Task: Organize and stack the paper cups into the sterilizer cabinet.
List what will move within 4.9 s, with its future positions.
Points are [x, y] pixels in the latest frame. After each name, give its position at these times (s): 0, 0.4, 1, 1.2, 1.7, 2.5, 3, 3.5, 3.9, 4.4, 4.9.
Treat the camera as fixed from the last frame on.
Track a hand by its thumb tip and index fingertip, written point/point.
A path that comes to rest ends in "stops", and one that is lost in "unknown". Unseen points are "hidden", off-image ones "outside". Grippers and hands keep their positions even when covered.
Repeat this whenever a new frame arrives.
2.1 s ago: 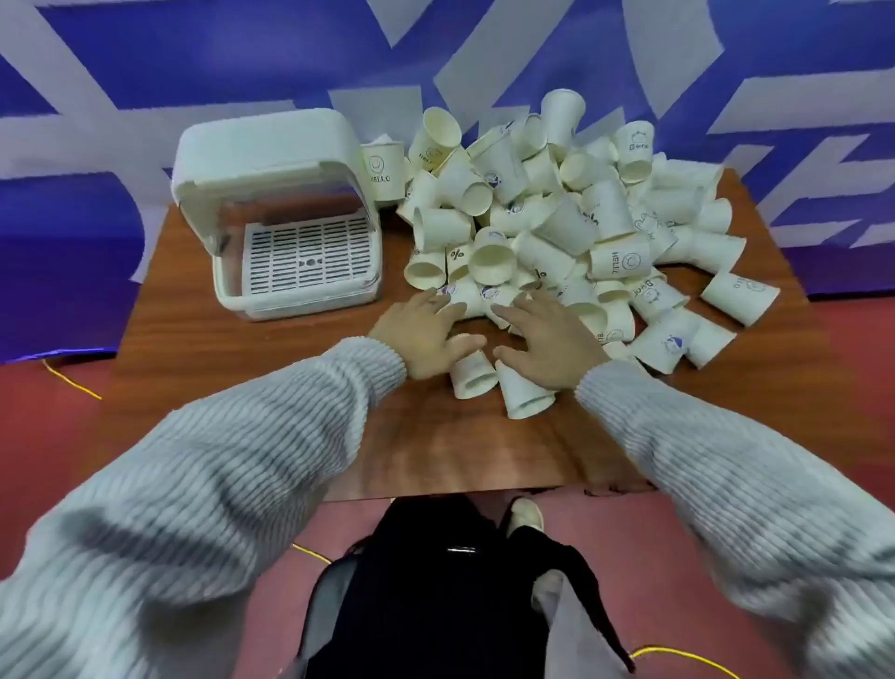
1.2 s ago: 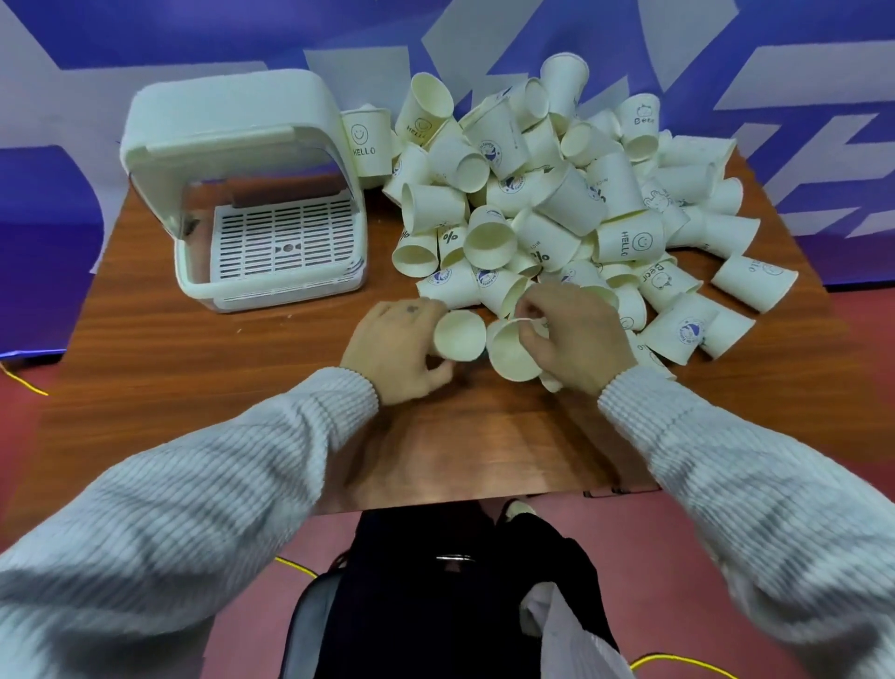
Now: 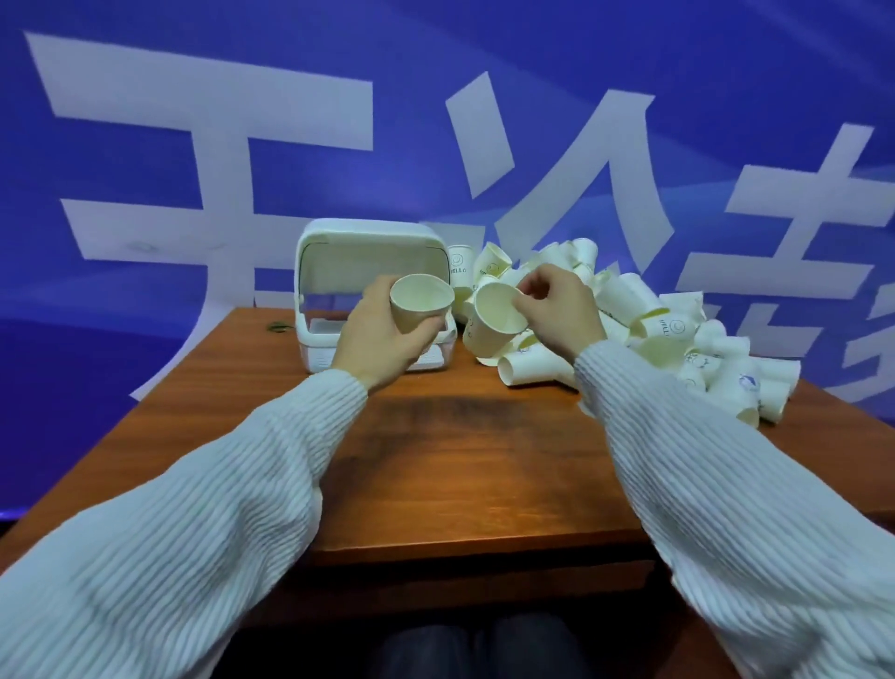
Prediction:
white paper cup: [420, 302] [382, 269] [411, 276] [404, 274] [434, 313] [433, 319] [433, 319] hidden hidden hidden hidden
white paper cup: [495, 318] [439, 289] [429, 328] [428, 323] hidden hidden hidden hidden hidden hidden hidden
white paper cup with blue logo: [534, 367] [534, 367] [534, 367] [534, 367] [534, 367] [527, 369] [483, 332] [388, 302] [395, 295] [424, 310] [415, 315]
white paper cup: [562, 319] [562, 319] [562, 319] [562, 319] [562, 319] [561, 318] [547, 289] [431, 295] [434, 310] hidden hidden
left hand: [442, 318]/[412, 284] [401, 275]/[369, 253] [426, 280]/[394, 256] [422, 278]/[384, 255] [446, 308]/[416, 308] [535, 381]/[520, 349] [492, 341]/[474, 303] [404, 303]/[354, 272] [415, 299]/[375, 275] [446, 304]/[420, 301] [477, 327]/[469, 309]
right hand: [519, 296]/[518, 296] [463, 278]/[463, 275] [441, 310]/[434, 310] [447, 307]/[439, 302] [465, 306]/[459, 298] [554, 330]/[559, 325] [548, 311]/[551, 304] [442, 299]/[426, 294] [447, 307]/[442, 285] [463, 314]/[465, 292] [512, 315]/[514, 296]

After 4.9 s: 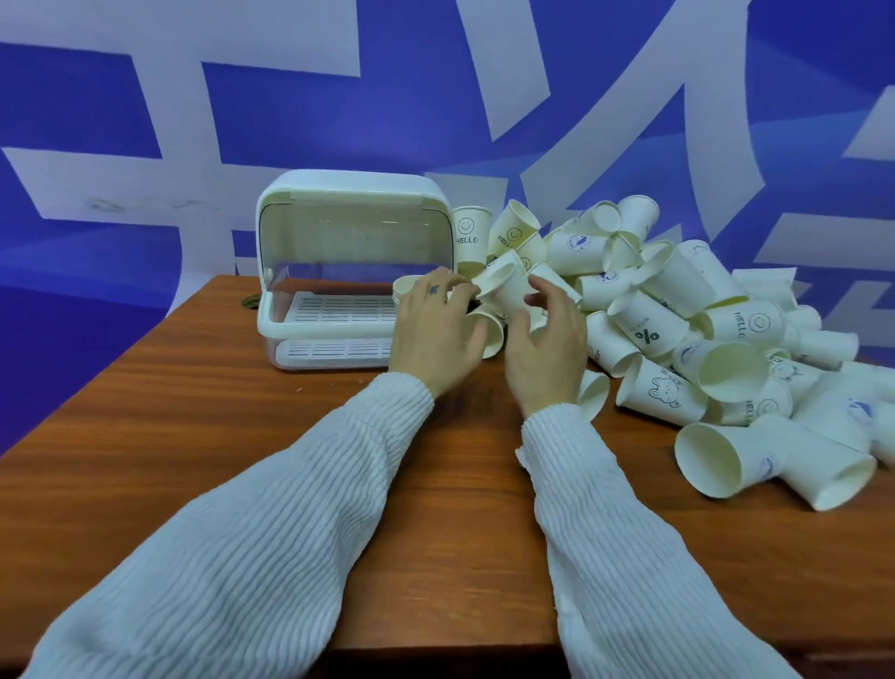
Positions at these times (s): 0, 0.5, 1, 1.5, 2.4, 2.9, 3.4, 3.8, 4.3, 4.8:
white paper cup with percent sign: [484, 333] [484, 333] [488, 331] [489, 328] [373, 266] [349, 270] [372, 241] [429, 280] stops
white paper cup with blue logo: [590, 392] [590, 392] [570, 384] [561, 373] [449, 245] [416, 277] [424, 291] hidden hidden hidden
white paper cup: hidden hidden hidden hidden hidden hidden [467, 318] [467, 318] [467, 318] [500, 309]
left hand: [479, 320]/[471, 295] [512, 351]/[477, 333] [497, 348]/[480, 354] [499, 335]/[486, 344] [362, 271]/[361, 274] [351, 283]/[350, 279] [370, 257]/[370, 255] [429, 277]/[431, 280] [423, 322]/[418, 279] [447, 348]/[432, 297]
right hand: [526, 309]/[531, 281] [582, 368]/[601, 383] [571, 371]/[579, 370] [568, 366]/[574, 365] [473, 267]/[467, 260] [432, 275]/[413, 267] [450, 302]/[471, 259] [483, 299]/[507, 262] [476, 335]/[483, 288] [482, 313]/[517, 292]

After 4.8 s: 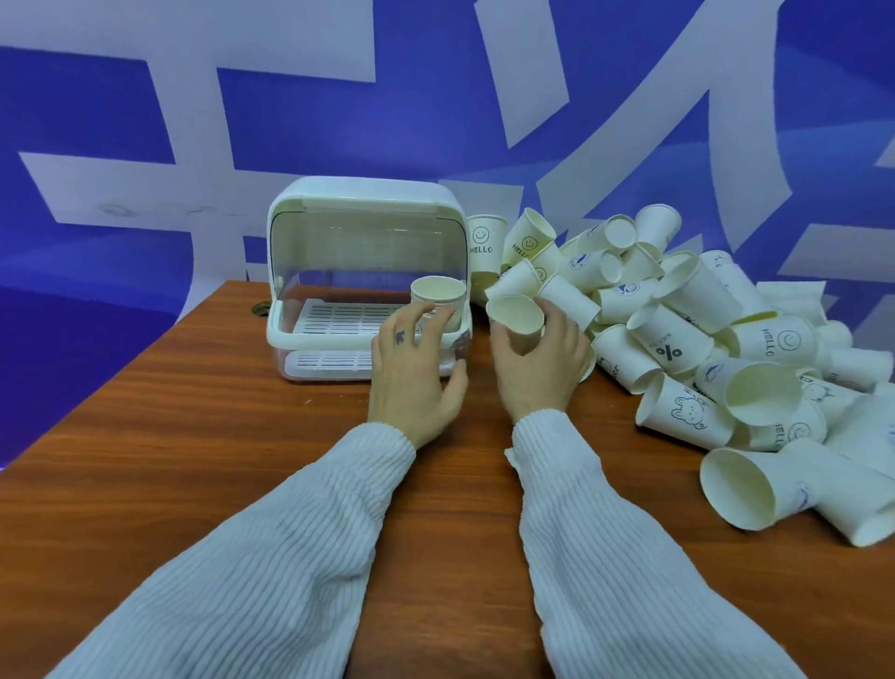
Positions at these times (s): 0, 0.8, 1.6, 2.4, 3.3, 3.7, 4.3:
white paper cup: [516, 322] [457, 346] [382, 306] [390, 267] [430, 289] stops
white paper cup with percent sign: [585, 361] [556, 347] [436, 265] [440, 292] hidden hidden hidden
white paper cup with smiley: hidden hidden [566, 383] [566, 383] [566, 383] [566, 383] [710, 526]
white paper cup with blue logo: [755, 487] [755, 487] [755, 487] [755, 487] [755, 487] [747, 477] [736, 463]
left hand: [460, 362]/[445, 309] [486, 362]/[424, 288] [414, 314]/[338, 268] [424, 277]/[358, 239] [506, 330]/[495, 301] [734, 483]/[698, 410] [705, 565]/[747, 487]
right hand: [497, 326]/[533, 304] [551, 369]/[551, 350] [446, 274]/[430, 262] [453, 291]/[453, 256] [531, 312]/[527, 279] [710, 374]/[679, 359] [769, 492]/[724, 419]

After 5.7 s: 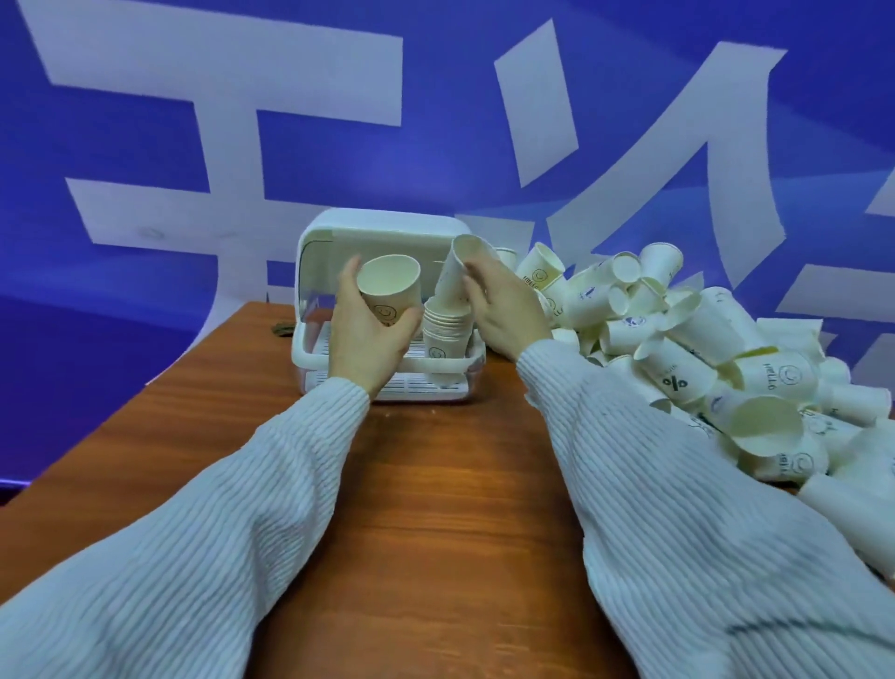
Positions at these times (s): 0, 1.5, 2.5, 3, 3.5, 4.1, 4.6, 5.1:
white paper cup with smiley: [389, 287] [461, 273] [457, 310] [457, 310] [457, 310] hidden hidden hidden
white paper cup with bunny drawing: [693, 439] [693, 439] [694, 437] [695, 436] [619, 396] [502, 287] [402, 266] [450, 264]
white paper cup with blue logo: [755, 421] [755, 421] [755, 421] [758, 446] [694, 421] [582, 294] [453, 292] hidden
left hand: [419, 308]/[360, 257] [472, 290]/[447, 237] [631, 397]/[613, 371] [679, 434]/[671, 443] [591, 396]/[592, 409] [484, 305]/[478, 300] [385, 274]/[388, 272] [426, 255]/[429, 257]
right hand: [468, 277]/[462, 271] [474, 346]/[476, 305] [659, 396]/[657, 369] [745, 428]/[754, 428] [726, 415]/[740, 392] [600, 323]/[595, 321] [471, 290]/[451, 284] [471, 329]/[465, 304]

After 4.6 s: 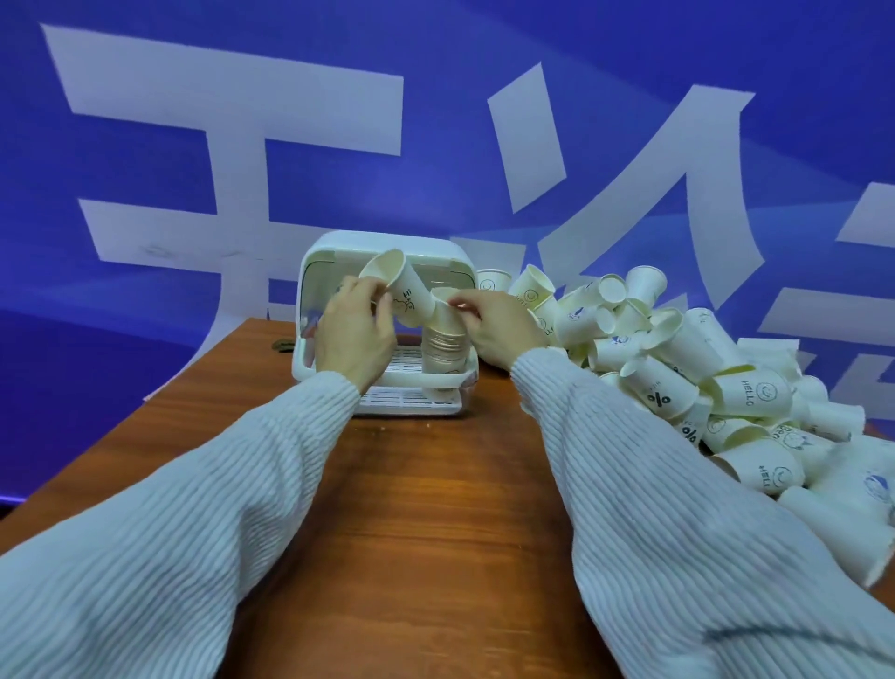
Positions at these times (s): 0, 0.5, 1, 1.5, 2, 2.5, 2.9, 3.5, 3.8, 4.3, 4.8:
white paper cup with bunny drawing: [400, 286] [445, 284] [439, 321] [439, 318] [439, 318] [439, 318] [439, 318] [439, 318] [439, 318] hidden hidden
white paper cup with black lettering: [585, 384] [585, 384] [585, 384] [585, 384] [585, 384] [600, 398] [590, 404] [491, 352] [406, 316] [390, 306] [391, 282]
white paper cup with percent sign: [659, 386] [659, 386] [659, 386] [659, 386] [659, 386] [646, 387] [630, 386] [575, 336] [478, 276] [440, 294] [431, 313]
left hand: [383, 293]/[387, 291] [422, 276]/[425, 278] [445, 324]/[454, 313] [523, 380]/[519, 346] [604, 421]/[594, 391] [616, 391]/[588, 390] [599, 400]/[589, 407] [506, 348]/[482, 325] [415, 306]/[385, 285] [390, 297]/[367, 269] [380, 274]/[361, 240]
right hand: [465, 308]/[446, 303] [465, 346]/[460, 321] [499, 369]/[501, 341] [633, 389]/[645, 361] [664, 421]/[686, 384] [651, 409]/[676, 386] [634, 416]/[655, 377] [592, 361]/[607, 324] [501, 302]/[504, 274] [448, 302]/[424, 299] [446, 312]/[425, 298]

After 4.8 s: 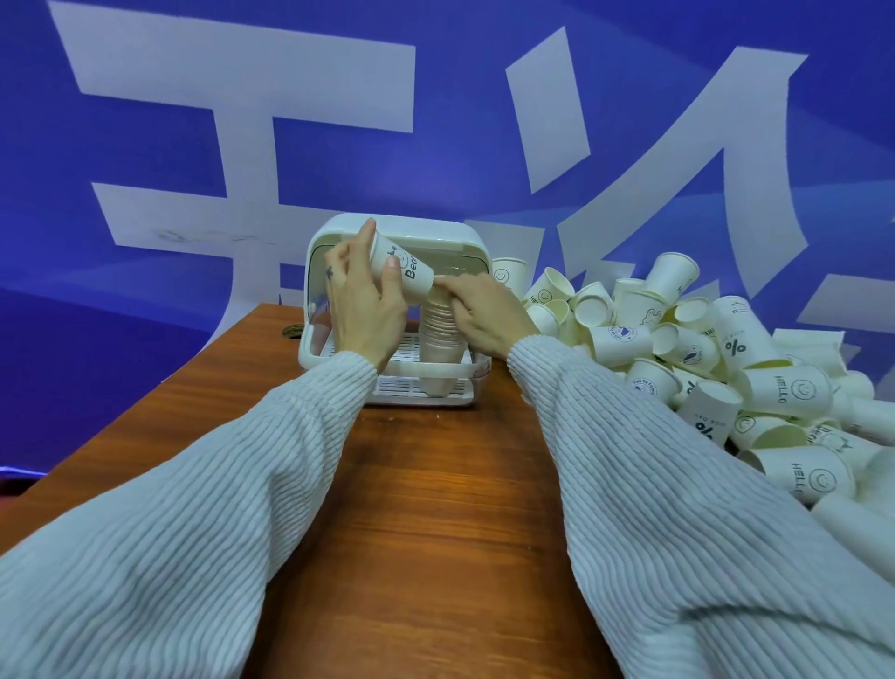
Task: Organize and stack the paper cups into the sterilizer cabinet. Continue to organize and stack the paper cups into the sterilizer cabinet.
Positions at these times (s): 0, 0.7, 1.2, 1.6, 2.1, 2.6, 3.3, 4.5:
white paper cup with black lettering: [400, 267] [445, 275] [445, 288] [445, 297] [445, 297] hidden hidden hidden
white paper cup: [857, 532] [857, 532] [857, 532] [857, 532] [857, 532] [875, 545] [863, 534] [374, 256]
white paper cup with blue logo: hidden hidden hidden outside outside outside outside [445, 273]
left hand: [386, 259]/[367, 222] [454, 288]/[458, 256] [491, 318]/[476, 271] [680, 397]/[676, 359] outside [890, 596]/outside outside [403, 270]/[345, 227]
right hand: [457, 298]/[435, 284] [479, 306]/[481, 274] [517, 320]/[521, 287] [716, 380]/[695, 360] outside outside outside [471, 276]/[453, 263]

